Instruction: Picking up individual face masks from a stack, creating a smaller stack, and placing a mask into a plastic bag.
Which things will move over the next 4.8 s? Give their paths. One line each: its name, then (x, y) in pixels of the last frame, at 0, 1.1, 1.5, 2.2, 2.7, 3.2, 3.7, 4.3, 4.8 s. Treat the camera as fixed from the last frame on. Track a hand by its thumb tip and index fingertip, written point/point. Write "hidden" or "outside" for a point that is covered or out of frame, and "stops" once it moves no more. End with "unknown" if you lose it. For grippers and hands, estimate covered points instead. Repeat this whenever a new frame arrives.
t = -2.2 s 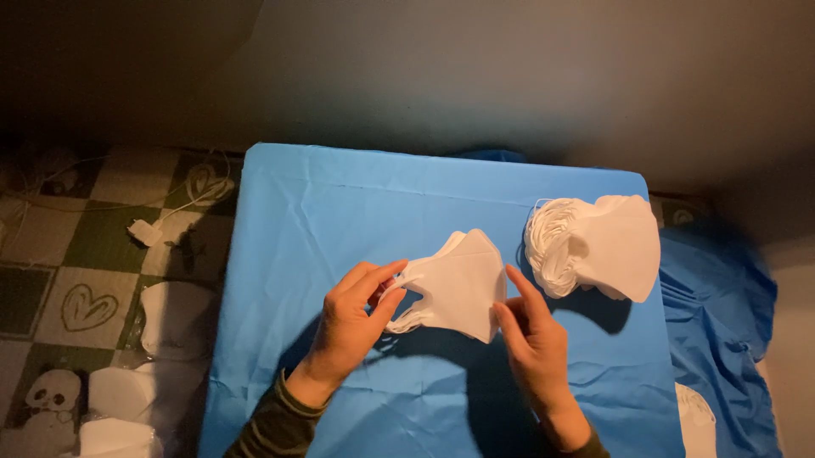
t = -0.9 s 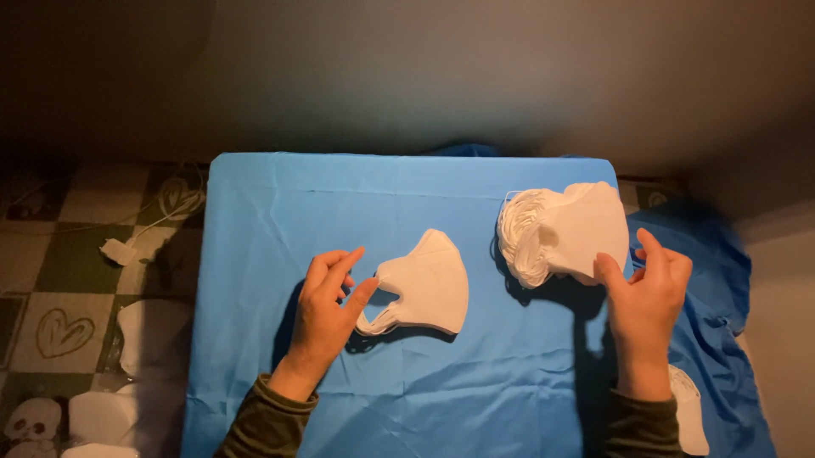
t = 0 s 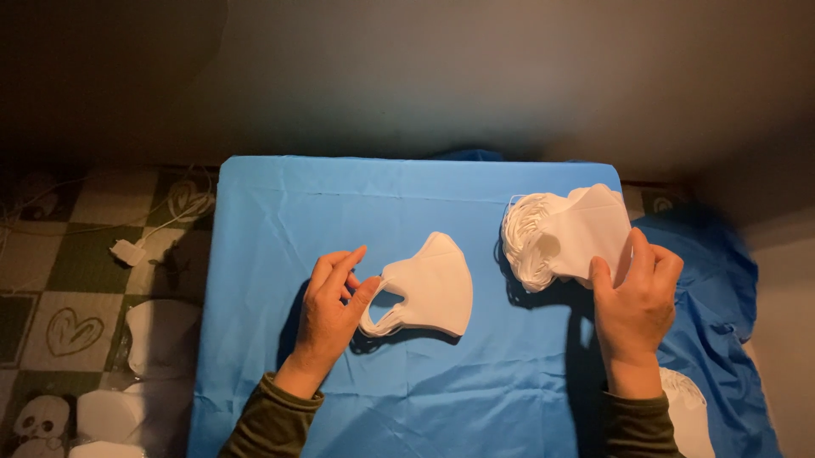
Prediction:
white face mask: (595, 234) (444, 285) (429, 286) (431, 286) (433, 286) (433, 286) (433, 286) hidden hidden
white face mask: hidden (591, 238) (591, 238) (591, 238) (591, 238) (594, 235) (522, 304) (433, 286) (430, 289)
left hand: (375, 282)/(364, 251) (380, 295)/(381, 263) (371, 289)/(377, 266) (376, 297)/(380, 269) (386, 293)/(376, 264) (386, 293)/(376, 265) (385, 316)/(375, 253) (373, 297)/(383, 273) (372, 307)/(378, 274)
right hand: (603, 266)/(635, 234) (484, 306)/(494, 276) (470, 305)/(469, 281) (476, 304)/(472, 281) (606, 259)/(630, 235) (604, 262)/(632, 244) (570, 330)/(555, 320) (472, 305)/(477, 269) (465, 312)/(461, 283)

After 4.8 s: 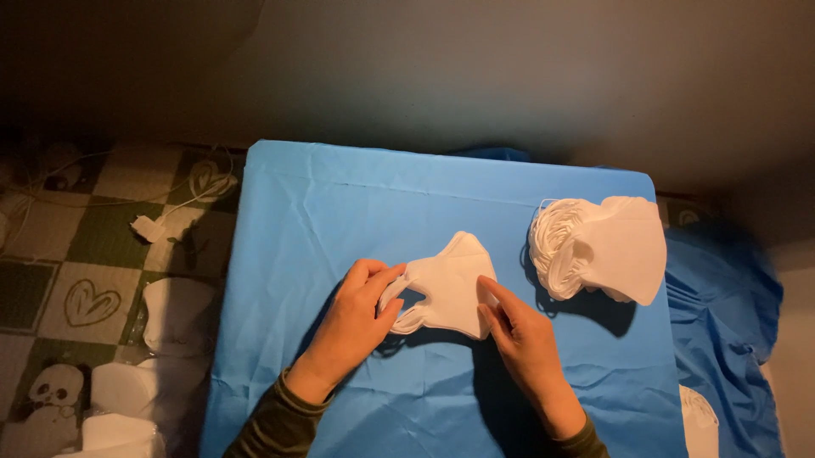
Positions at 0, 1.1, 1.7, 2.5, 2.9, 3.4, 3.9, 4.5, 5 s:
white face mask: (625, 251) (622, 247) (618, 251) (462, 288) stops
right hand: (486, 312)/(484, 283) (626, 278)/(663, 249) (649, 273)/(661, 266) (503, 302)/(510, 270) (491, 304)/(489, 277) (508, 301)/(509, 274) (617, 280)/(654, 257) (616, 278)/(646, 269) (618, 279)/(639, 268)

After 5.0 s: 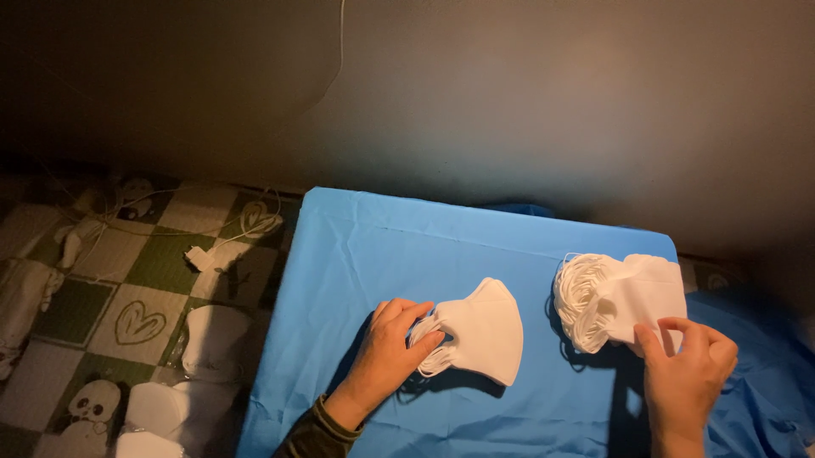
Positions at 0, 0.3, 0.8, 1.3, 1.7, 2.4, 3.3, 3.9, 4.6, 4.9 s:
white face mask: (647, 303) (648, 303) (654, 305) (643, 317) (514, 342) (488, 331) stops
left hand: (437, 335)/(431, 305) (437, 337)/(431, 306) (437, 338)/(432, 307) (445, 340)/(437, 298) (460, 378)/(456, 307) (429, 332)/(438, 308) (429, 338)/(433, 303) (436, 336)/(428, 298) stops
right hand: (641, 333)/(662, 324) (642, 334)/(666, 324) (665, 333)/(715, 302) (688, 351)/(698, 334) (551, 378)/(565, 333) (523, 359)/(529, 328) (533, 354)/(536, 326) (658, 330)/(694, 314) (679, 327)/(685, 317) (682, 326)/(678, 315)

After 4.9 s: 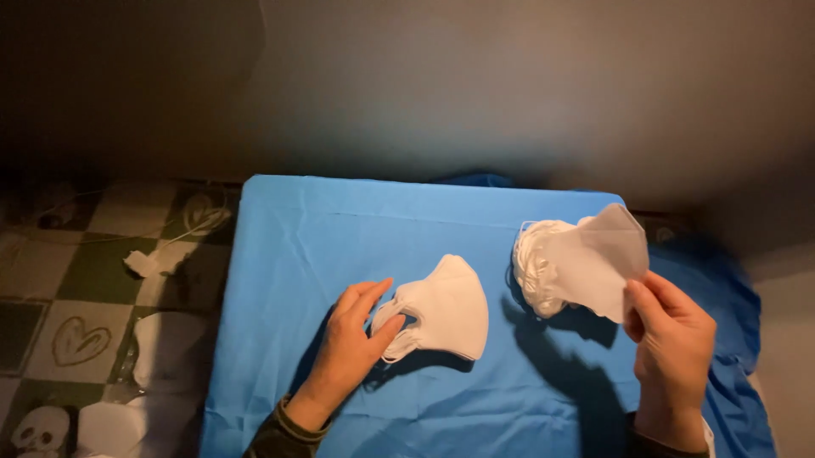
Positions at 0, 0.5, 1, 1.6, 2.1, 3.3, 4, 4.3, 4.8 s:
white face mask: (601, 262) (576, 281) (506, 323) (452, 306) (445, 307) (450, 307) (450, 307) hidden hidden
white face mask: hidden (609, 255) (609, 255) (609, 255) (609, 255) (606, 262) (472, 316) (451, 303) (445, 305)
left hand: (400, 319)/(391, 280) (398, 319)/(390, 281) (409, 343)/(401, 280) (392, 315)/(398, 291) (398, 320)/(393, 288) (397, 316)/(388, 280) (413, 352)/(403, 280) (394, 315)/(398, 287) (392, 323)/(395, 291)
right hand: (635, 284)/(630, 273) (610, 302)/(623, 275) (551, 356)/(557, 322) (488, 331)/(495, 297) (479, 330)/(480, 301) (610, 291)/(642, 266) (531, 337)/(528, 315) (493, 319)/(497, 292) (487, 325)/(476, 302)

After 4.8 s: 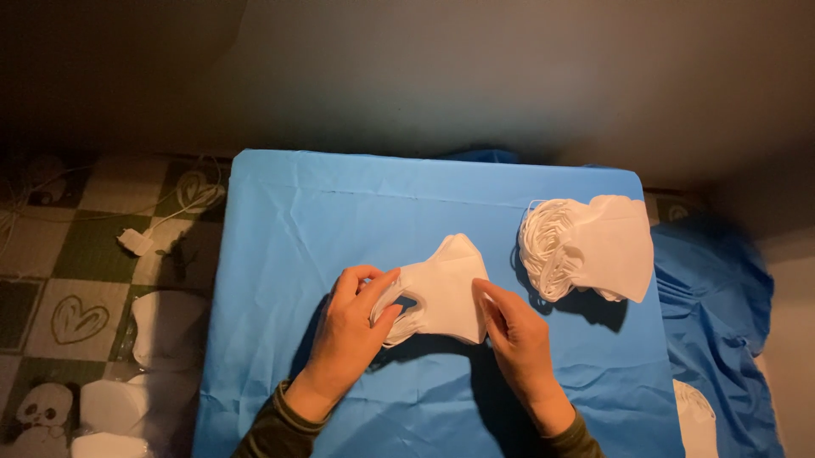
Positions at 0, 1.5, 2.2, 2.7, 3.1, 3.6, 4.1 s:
white face mask: (615, 248) (609, 271) (460, 299) (452, 293) stops
left hand: (392, 306)/(395, 273) (406, 320)/(401, 273) (399, 304)/(404, 275) (390, 300)/(399, 274) (394, 307)/(394, 273) (399, 305)/(389, 265) (399, 302)/(390, 263)
right hand: (491, 309)/(480, 285) (653, 291)/(653, 278) (498, 321)/(506, 285) (490, 315)/(493, 283) (488, 314)/(486, 284) (618, 274)/(658, 247) (643, 269)/(650, 262)

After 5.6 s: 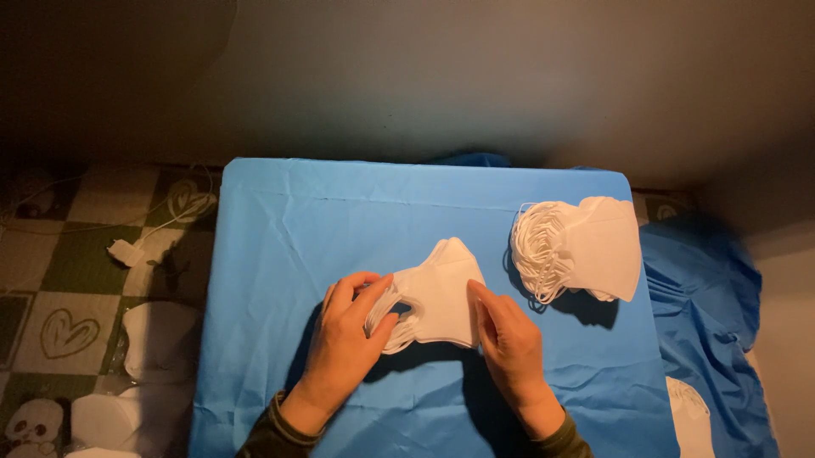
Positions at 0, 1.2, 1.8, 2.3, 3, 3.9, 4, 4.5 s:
white face mask: (602, 248) (598, 248) (505, 305) (449, 297) stops
left hand: (392, 317)/(388, 277) (385, 300)/(376, 268) (408, 349)/(398, 280) (384, 308)/(393, 283) (389, 314)/(389, 279) (407, 315)/(401, 270) (413, 316)/(405, 268) (397, 305)/(387, 262)
right hand: (482, 309)/(473, 285) (630, 275)/(642, 262) (564, 330)/(571, 303) (491, 318)/(495, 291) (582, 291)/(592, 268) (707, 387)/(718, 376) (689, 406)/(698, 396) (660, 423)/(670, 412)

